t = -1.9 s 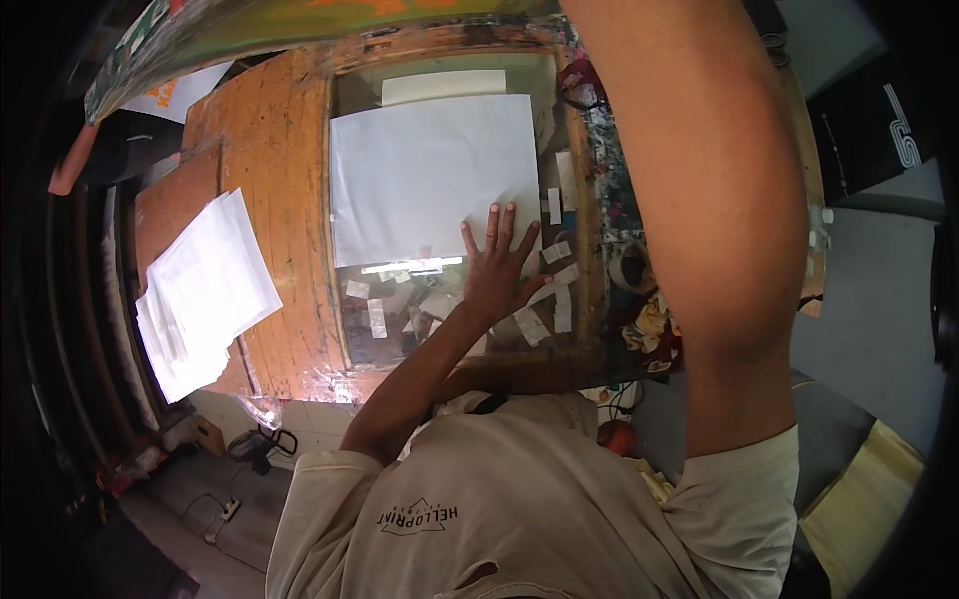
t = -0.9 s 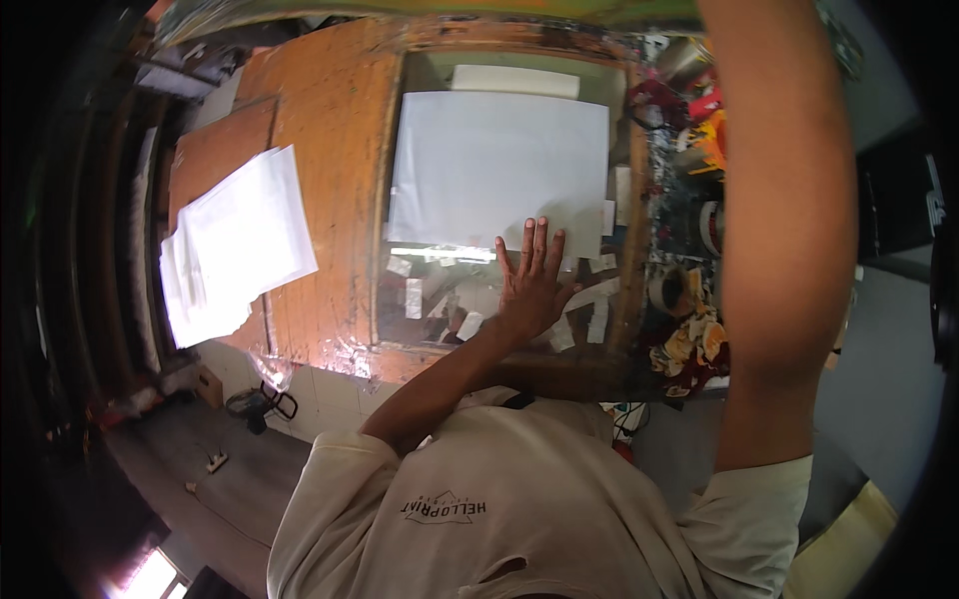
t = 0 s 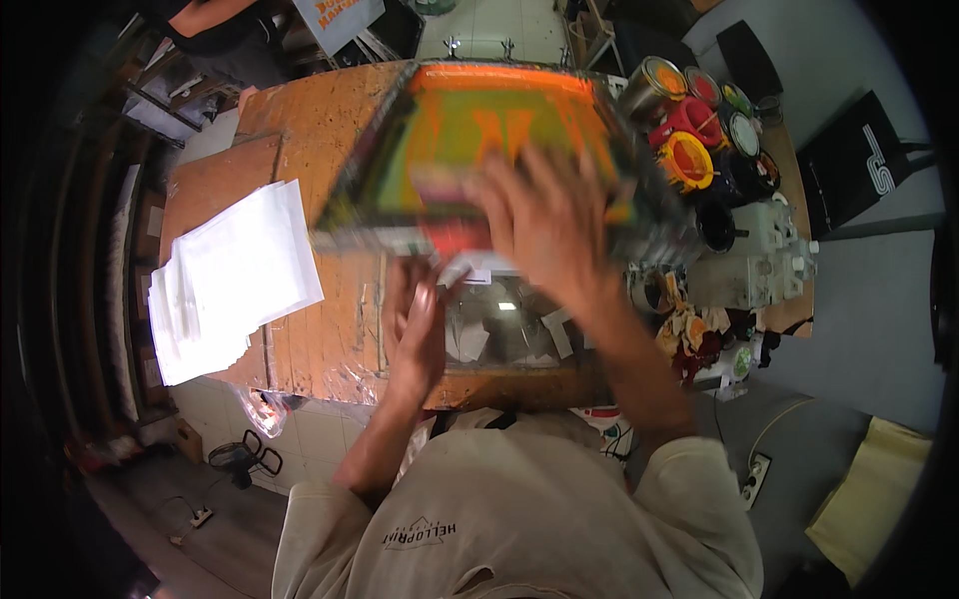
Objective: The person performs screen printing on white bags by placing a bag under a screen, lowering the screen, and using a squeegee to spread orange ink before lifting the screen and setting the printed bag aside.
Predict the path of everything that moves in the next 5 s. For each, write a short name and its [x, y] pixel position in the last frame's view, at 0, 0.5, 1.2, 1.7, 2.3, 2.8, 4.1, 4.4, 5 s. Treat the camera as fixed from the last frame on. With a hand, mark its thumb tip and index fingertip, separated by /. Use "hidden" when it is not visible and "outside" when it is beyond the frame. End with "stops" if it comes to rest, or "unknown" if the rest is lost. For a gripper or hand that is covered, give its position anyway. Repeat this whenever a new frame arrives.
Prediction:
screen printing frame with green mesh: [494, 157] [495, 190] [493, 186] [497, 182] [488, 87] [479, 10] [478, 23] [510, 30] [520, 30]
wooden squeegee: [487, 186] [500, 264] [501, 115] [508, 253] [494, 29] hidden hidden hidden hidden
white bag: [487, 264] hidden hidden hidden [495, 193] [417, 175] [228, 37] stops
white bag: [255, 261] [255, 261] [255, 261] [255, 261] [255, 261] [255, 261] [418, 206] [488, 199] [494, 201]
left hand: [431, 282]/[432, 248] [439, 301]/[455, 305] [439, 304]/[456, 314] [436, 305]/[450, 313] [411, 199]/[403, 205] [335, 203]/[331, 209] [498, 258]/[476, 217] [551, 268]/[541, 227] [580, 298]/[574, 254]
right hand: [481, 183]/[492, 155] [498, 267]/[484, 236] [496, 125]/[485, 91] [508, 259]/[487, 213] [498, 32]/[533, 37] outside outside outside outside

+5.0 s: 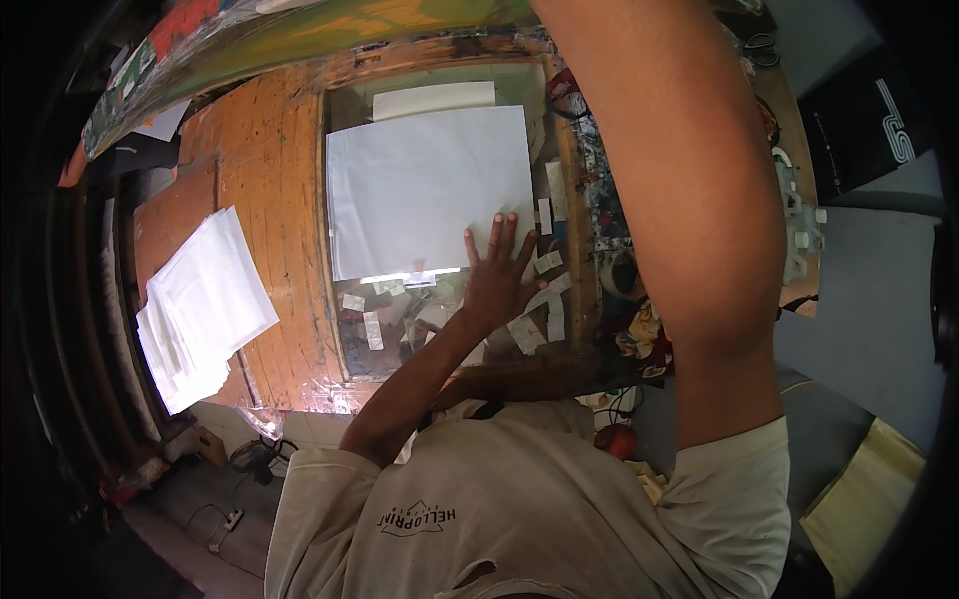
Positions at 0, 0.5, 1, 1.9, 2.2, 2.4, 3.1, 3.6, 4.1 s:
screen printing frame with green mesh: [330, 24] [329, 24] [384, 36] [413, 174] [435, 167] stops
wooden squeegee: hidden hidden hidden [436, 225] [470, 71] [444, 75] [448, 255] [435, 168] [438, 67]
left hand: [545, 282]/[533, 233] [557, 284]/[545, 232] [512, 294]/[480, 250] [360, 329]/[385, 317] [394, 317]/[412, 320] [393, 322]/[413, 323] [401, 308]/[415, 304] [396, 310]/[413, 313] [397, 318]/[414, 320]
right hand: outside outside outside [452, 229]/[421, 194] [481, 87]/[450, 55] [453, 82]/[420, 56] [452, 258]/[420, 225] [438, 170]/[407, 138] [439, 76]/[411, 44]

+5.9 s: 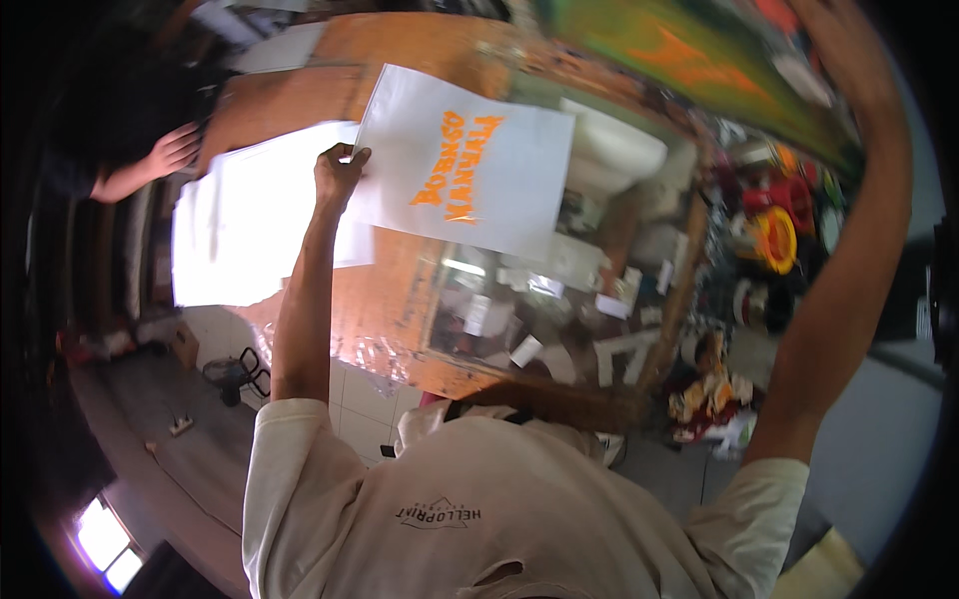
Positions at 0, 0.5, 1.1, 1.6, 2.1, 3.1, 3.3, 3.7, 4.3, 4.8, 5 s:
screen printing frame with green mesh: hidden [678, 53] [659, 48] [714, 94] [700, 88] [704, 86] [700, 87] [697, 86] [690, 91] [745, 140] [741, 137]
white bag: [465, 162] outside stops
white bag: [288, 199] [288, 199] [349, 217] [566, 192] [587, 213] [590, 213] [590, 214] [587, 213] [584, 213] stops
left hand: [370, 149]/[360, 152] [435, 278]/[398, 253] [426, 239]/[415, 226] [610, 285]/[614, 238] [621, 327]/[632, 281] [636, 339]/[644, 290] [638, 342]/[647, 293] [635, 337]/[642, 292] [635, 339]/[642, 293] [596, 335]/[590, 287] [594, 336]/[591, 290]

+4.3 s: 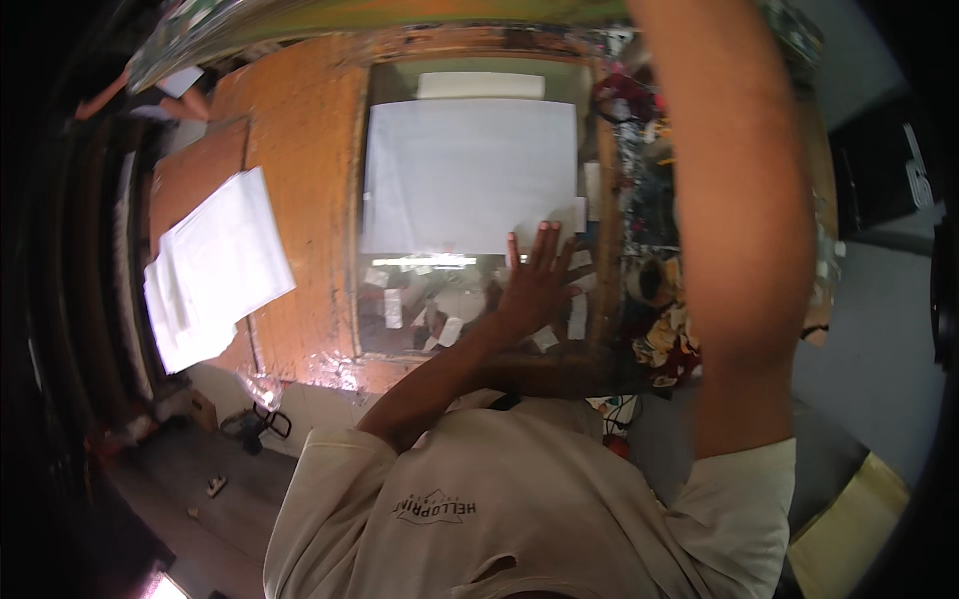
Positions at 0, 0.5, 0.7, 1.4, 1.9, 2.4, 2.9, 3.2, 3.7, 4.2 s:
screen printing frame with green mesh: [412, 10] [483, 17] [475, 17] [464, 163] [476, 156] [474, 157] [471, 156] [458, 155] [419, 89] outside
wooden squeegee: hidden hidden hidden [471, 246] [475, 224] [481, 74] [482, 94] [470, 247] [401, 55] hidden
white bag: [470, 177] [469, 176] [468, 176] hidden hidden hidden hidden hidden [452, 201] [431, 163]
left hand: [577, 289]/[567, 239] [532, 296]/[508, 249] [529, 298]/[509, 251] [399, 289]/[427, 287] [412, 286]/[440, 286] [412, 293]/[434, 301] [417, 294]/[429, 303] [410, 290]/[421, 295] [356, 181]/[369, 176] [347, 179]/[342, 190]
right hand: outside outside outside [469, 245]/[445, 208] [479, 223]/[448, 188] [488, 84]/[463, 45] [491, 102]/[453, 70] [480, 251]/[440, 208] [390, 68]/[436, 16] outside

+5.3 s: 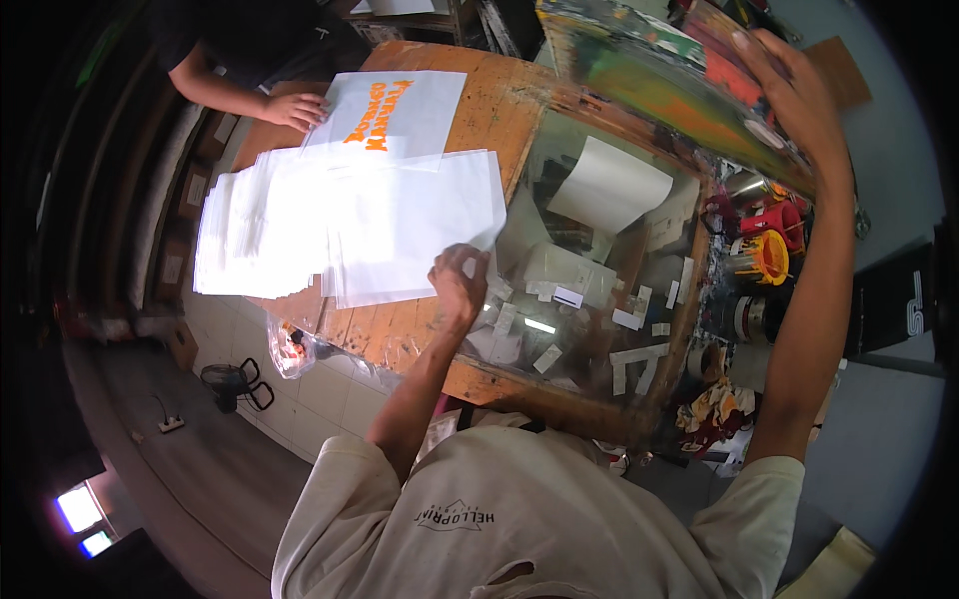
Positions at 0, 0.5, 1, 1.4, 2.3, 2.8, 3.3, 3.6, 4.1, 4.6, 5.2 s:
screen printing frame with green mesh: [674, 82] [707, 111] [728, 126] [731, 126] [737, 150] [705, 129] [674, 211] [611, 221] [607, 222] [602, 216] [610, 216]
wooden squeegee: [737, 42] hidden hidden hidden hidden hidden [660, 223] [599, 290] [604, 250] [634, 153] [608, 276]
white bag: [417, 225] [557, 216] [599, 234] [599, 233] [595, 235] [597, 235] [603, 283] hidden hidden hidden hidden
left hand: [490, 258]/[481, 257] [612, 298]/[614, 256] [636, 337]/[645, 298] [647, 344]/[655, 302] [600, 342]/[595, 295] [592, 344]/[587, 299] [594, 329]/[582, 277] [531, 302]/[544, 314] [526, 307]/[540, 320] [529, 317]/[538, 330] [544, 316]/[543, 320]
right hand: [737, 41]/[742, 43] [733, 42]/[735, 68] [755, 77]/[741, 72] [756, 82]/[743, 81] [738, 35]/[735, 60] [741, 57]/[730, 72] [649, 210]/[666, 175] [594, 289]/[593, 256] [601, 252]/[598, 216] [627, 162]/[628, 124] [607, 283]/[596, 242]

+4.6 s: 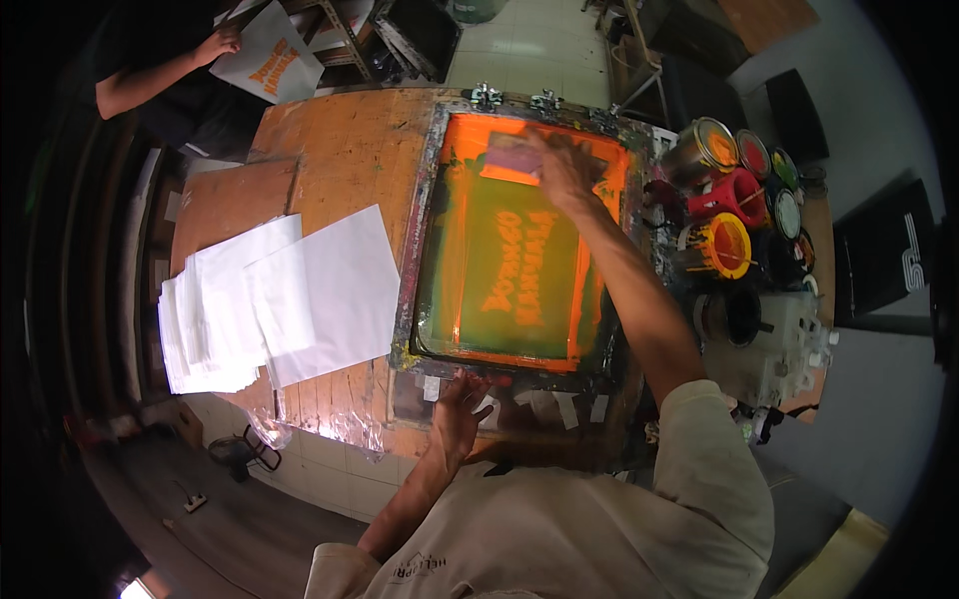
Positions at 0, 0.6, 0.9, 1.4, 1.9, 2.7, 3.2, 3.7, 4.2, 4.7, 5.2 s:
screen printing frame with green mesh: [517, 243] [516, 250] [512, 262] [500, 148] [516, 90] [527, 127] [574, 152] [578, 156] [578, 152] [577, 159] [544, 163]
wooden squeegee: [544, 157] [520, 324] [524, 354] [520, 101] outside hidden hidden hidden hidden hidden hidden
white bag: hidden hidden hidden [521, 276] [297, 264] [217, 280] [217, 280] [217, 280] hidden hidden hidden
white bag: [325, 297] [325, 297] [325, 297] [325, 297] [325, 297] [429, 245] [504, 261] [506, 261] stops
left hand: [457, 372]/[471, 381] [465, 375]/[469, 375] [459, 382]/[461, 371] [431, 256]/[420, 256] [269, 261]/[253, 260] [525, 331]/[506, 283] [564, 370]/[563, 329] [590, 374]/[591, 324] [601, 375]/[597, 326] [601, 374]/[601, 328] [597, 372]/[592, 326]
right hand: [540, 168]/[530, 126] [525, 329]/[496, 293] [491, 361]/[499, 307] [531, 77]/[588, 123] outside [530, 7]/[593, 49] [541, 30]/[597, 56] [562, 49]/[608, 68] [582, 58]/[617, 73] [576, 65]/[611, 76] [570, 54]/[603, 72]

